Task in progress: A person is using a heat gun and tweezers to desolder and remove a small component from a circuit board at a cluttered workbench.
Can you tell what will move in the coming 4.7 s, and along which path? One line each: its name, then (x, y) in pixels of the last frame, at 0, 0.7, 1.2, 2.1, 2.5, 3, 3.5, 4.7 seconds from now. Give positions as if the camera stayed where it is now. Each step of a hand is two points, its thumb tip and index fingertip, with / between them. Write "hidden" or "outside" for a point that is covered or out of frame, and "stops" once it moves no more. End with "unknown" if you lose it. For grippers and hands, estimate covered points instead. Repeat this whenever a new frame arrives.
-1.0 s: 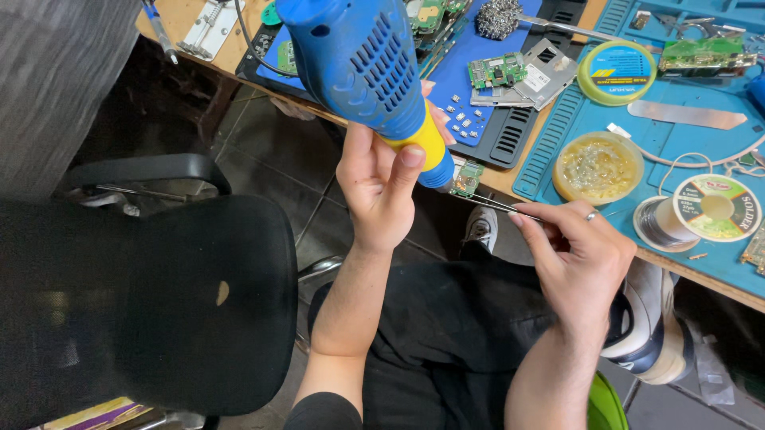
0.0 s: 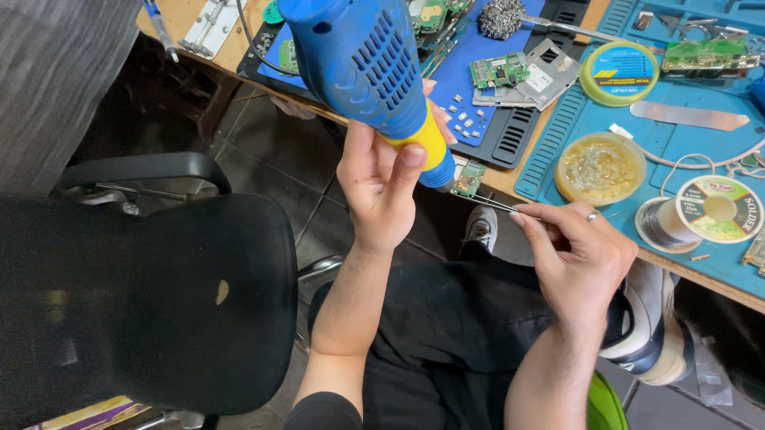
metal tweezers: (503, 207) (504, 207) (504, 207) (524, 188) (525, 190) (527, 194) (528, 197) (709, 191)
right hand: (521, 214)/(523, 216) (522, 213)/(523, 217) (523, 212)/(524, 217) (548, 204)/(554, 205) (548, 205)/(554, 205) (546, 206)/(551, 206) (546, 208)/(552, 208) (735, 257)/(755, 229)

